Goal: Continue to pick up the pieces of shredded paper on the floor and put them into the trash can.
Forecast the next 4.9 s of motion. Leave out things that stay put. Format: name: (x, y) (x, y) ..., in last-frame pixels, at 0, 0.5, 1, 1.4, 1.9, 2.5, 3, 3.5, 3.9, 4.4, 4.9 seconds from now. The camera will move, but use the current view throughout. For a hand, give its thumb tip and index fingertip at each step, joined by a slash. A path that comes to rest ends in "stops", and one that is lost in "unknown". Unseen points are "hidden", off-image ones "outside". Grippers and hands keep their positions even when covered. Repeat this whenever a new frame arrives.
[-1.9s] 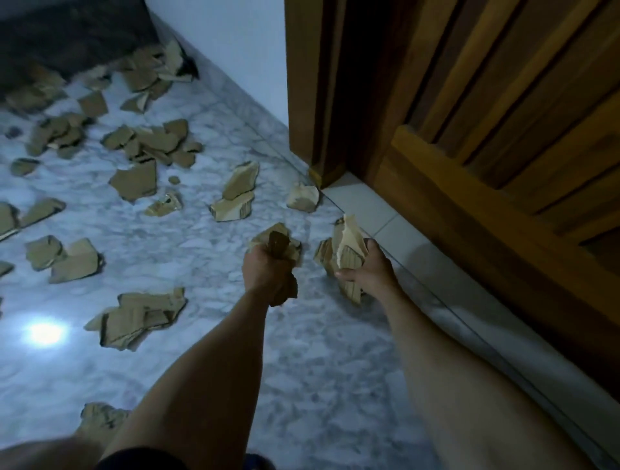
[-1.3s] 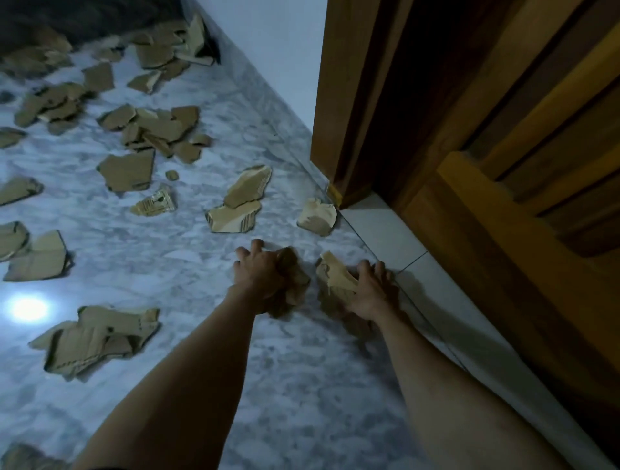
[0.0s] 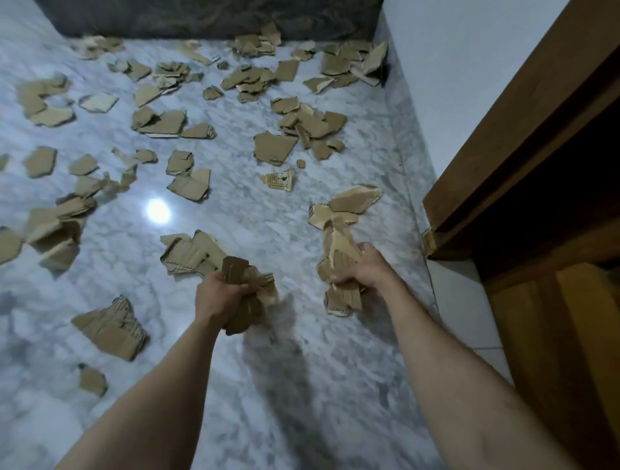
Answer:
bunch of brown cardboard scraps: (246, 294) (155, 338) (117, 327) (111, 326) (125, 350) (90, 313) (67, 248) (67, 250) (24, 235) outside outside
bunch of tan cardboard scraps with a long pale piece: (341, 262) (262, 269) (181, 263) (180, 275) (194, 284) (172, 271) (146, 265) (128, 256) (82, 196) (12, 219) (31, 239)
left hand: (255, 288)/(246, 281) (164, 322)/(151, 326) (128, 313)/(72, 332) (126, 308)/(109, 321) (125, 340)/(102, 358) (105, 293)/(86, 299) (76, 243)/(33, 236) (69, 242)/(53, 250) (40, 233)/(28, 226) outside outside
right hand: (326, 280)/(349, 257) (247, 291)/(273, 261) (175, 286)/(203, 245) (170, 291)/(198, 262) (177, 304)/(205, 278) (153, 294)/(189, 253) (153, 277)/(162, 256) (135, 267)/(145, 248) (51, 206)/(91, 198) (9, 239)/(30, 202) (48, 240)/(44, 216)

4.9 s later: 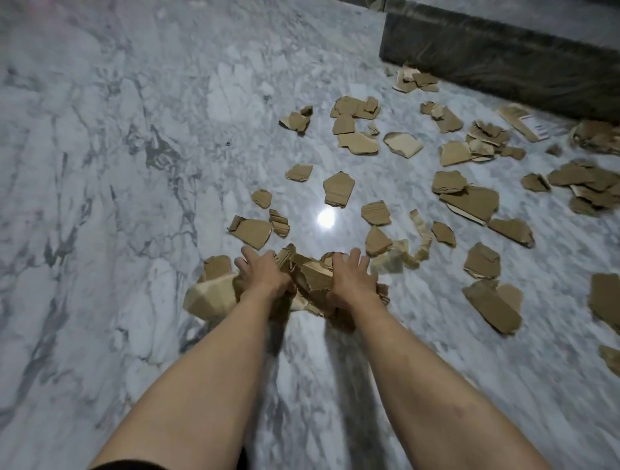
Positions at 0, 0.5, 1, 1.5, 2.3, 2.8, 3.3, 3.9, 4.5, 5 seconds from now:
bunch of brown cardboard scraps: (280, 279) (267, 278) (231, 248) (244, 265) (249, 277) (258, 250) (293, 243) (300, 249) (301, 252) (279, 216)
bunch of tan cardboard scraps with a long pale piece: (319, 282) (326, 276) (292, 273) (321, 261) (321, 274) (371, 262) (368, 265) (346, 258) (339, 246) (356, 218)
left hand: (288, 281)/(275, 266) (284, 276)/(260, 262) (235, 230)/(242, 234) (257, 262)/(258, 261) (259, 283)/(231, 264) (273, 257)/(252, 251) (304, 247)/(284, 236) (307, 260)/(310, 229) (308, 264)/(305, 243) (295, 219)/(271, 204)
right hand: (334, 293)/(337, 262) (330, 291)/(337, 265) (279, 281)/(277, 282) (306, 284)/(319, 266) (331, 290)/(345, 263) (361, 279)/(403, 245) (357, 285)/(379, 263) (352, 278)/(347, 228) (353, 268)/(359, 224) (351, 239)/(363, 213)

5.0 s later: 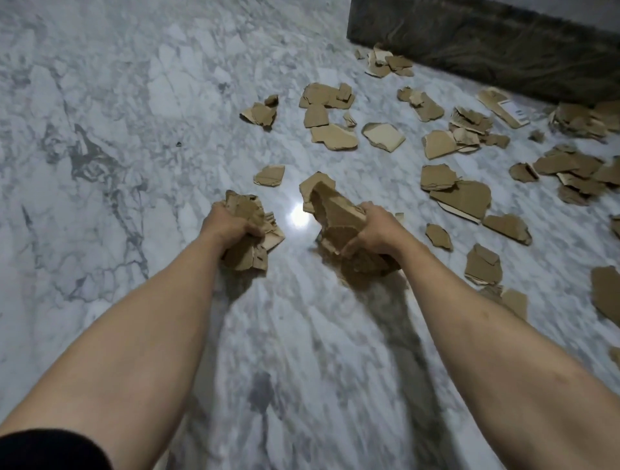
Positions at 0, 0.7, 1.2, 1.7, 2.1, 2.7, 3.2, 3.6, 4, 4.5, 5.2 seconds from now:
bunch of brown cardboard scraps: (250, 232) (255, 220) (263, 189) (280, 137) (271, 122) (276, 96) (267, 110) (276, 100) (286, 100) (290, 100) (335, 108)
bunch of tan cardboard scraps with a long pale piece: (344, 229) (344, 216) (305, 181) (316, 123) (321, 134) (340, 103) (304, 119) (311, 101) (316, 96) (332, 85) (374, 134)
left hand: (270, 236)/(239, 217) (260, 211)/(241, 203) (275, 190)/(260, 163) (281, 133)/(273, 130) (280, 116)/(252, 107) (282, 93)/(267, 86) (275, 110)/(264, 108) (280, 101)/(274, 96) (287, 105)/(288, 95) (298, 104)/(296, 96) (346, 110)/(335, 96)
right hand: (340, 255)/(351, 222) (325, 231)/(360, 215) (301, 197)/(330, 169) (322, 135)/(339, 113) (318, 142)/(346, 126) (348, 113)/(351, 102) (291, 120)/(327, 113) (305, 109)/(328, 92) (314, 105)/(332, 84) (321, 86)/(348, 80) (365, 139)/(401, 124)

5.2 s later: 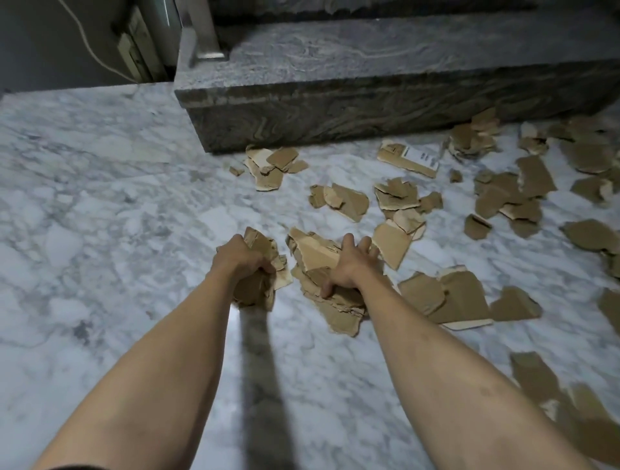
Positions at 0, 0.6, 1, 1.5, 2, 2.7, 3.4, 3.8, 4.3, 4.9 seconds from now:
bunch of brown cardboard scraps: (260, 268) (273, 279) (268, 248) (245, 189) (273, 158) (268, 162) (228, 189) (233, 182) (214, 221) (208, 242)
bunch of tan cardboard scraps with a long pale piece: (325, 278) (330, 264) (337, 228) (365, 188) (329, 196) (324, 171) (303, 177) (285, 181) (268, 256) (258, 292)
left hand: (277, 268)/(247, 249) (294, 276)/(281, 270) (288, 244)/(282, 242) (263, 179)/(249, 182) (293, 143)/(270, 158) (275, 160)/(262, 152) (238, 189)/(230, 183) (245, 183)/(237, 171) (224, 217)/(223, 211) (215, 243)/(214, 239)
right hand: (322, 295)/(344, 247) (316, 271)/(348, 244) (323, 240)/(334, 228) (350, 193)/(387, 161) (320, 202)/(359, 167) (306, 165)/(324, 166) (289, 175)/(304, 159) (275, 184)/(292, 169) (250, 253)/(268, 219) (244, 298)/(256, 260)

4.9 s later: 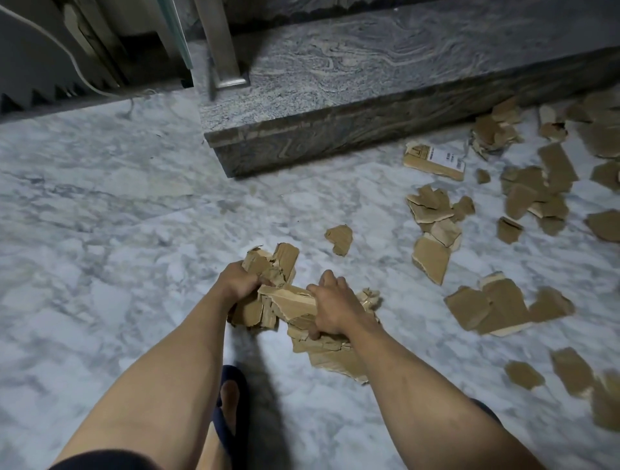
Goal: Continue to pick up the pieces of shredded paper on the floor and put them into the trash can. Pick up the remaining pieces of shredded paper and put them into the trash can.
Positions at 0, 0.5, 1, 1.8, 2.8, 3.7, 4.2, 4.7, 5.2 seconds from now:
bunch of brown cardboard scraps: (263, 286) (262, 279) (268, 266) (453, 171) hidden hidden hidden hidden hidden
bunch of tan cardboard scraps with a long pale piece: (320, 328) (330, 316) (344, 274) outside hidden hidden hidden hidden hidden
left hand: (271, 287)/(266, 280) (270, 280)/(263, 271) (279, 262)/(268, 254) (603, 80)/(550, 95) unknown
right hand: (310, 337)/(309, 294) (311, 315)/(316, 278) (328, 267)/(343, 237) outside unknown

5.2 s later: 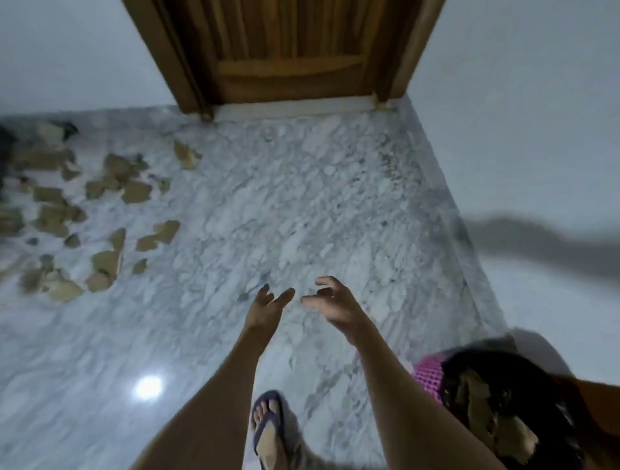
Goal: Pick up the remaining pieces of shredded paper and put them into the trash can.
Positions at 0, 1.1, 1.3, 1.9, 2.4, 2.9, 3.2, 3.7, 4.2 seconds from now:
small bunch of brown cardboard scraps: (146, 243) (146, 243) (146, 243) (154, 241) (118, 256) (111, 269) (95, 266) (72, 276) (73, 278)
small bunch of tan cardboard scraps: (167, 231) (167, 231) (163, 235) (162, 231) (169, 234) (124, 243) (128, 246) (103, 251) (100, 268)
left hand: (294, 288)/(271, 283) (135, 255)/(126, 254) (136, 256)/(131, 254) (152, 239)/(150, 238) (118, 247)/(116, 254) (110, 264)/(106, 269) (98, 266)/(94, 267) (70, 265)/(78, 278) (72, 279)/(67, 290)
right hand: (298, 299)/(310, 282) (156, 225)/(150, 221) (161, 228)/(149, 228) (157, 228)/(155, 224) (161, 235)/(159, 223) (113, 247)/(105, 227) (121, 249)/(113, 236) (85, 254)/(89, 241) (93, 273)/(87, 255)

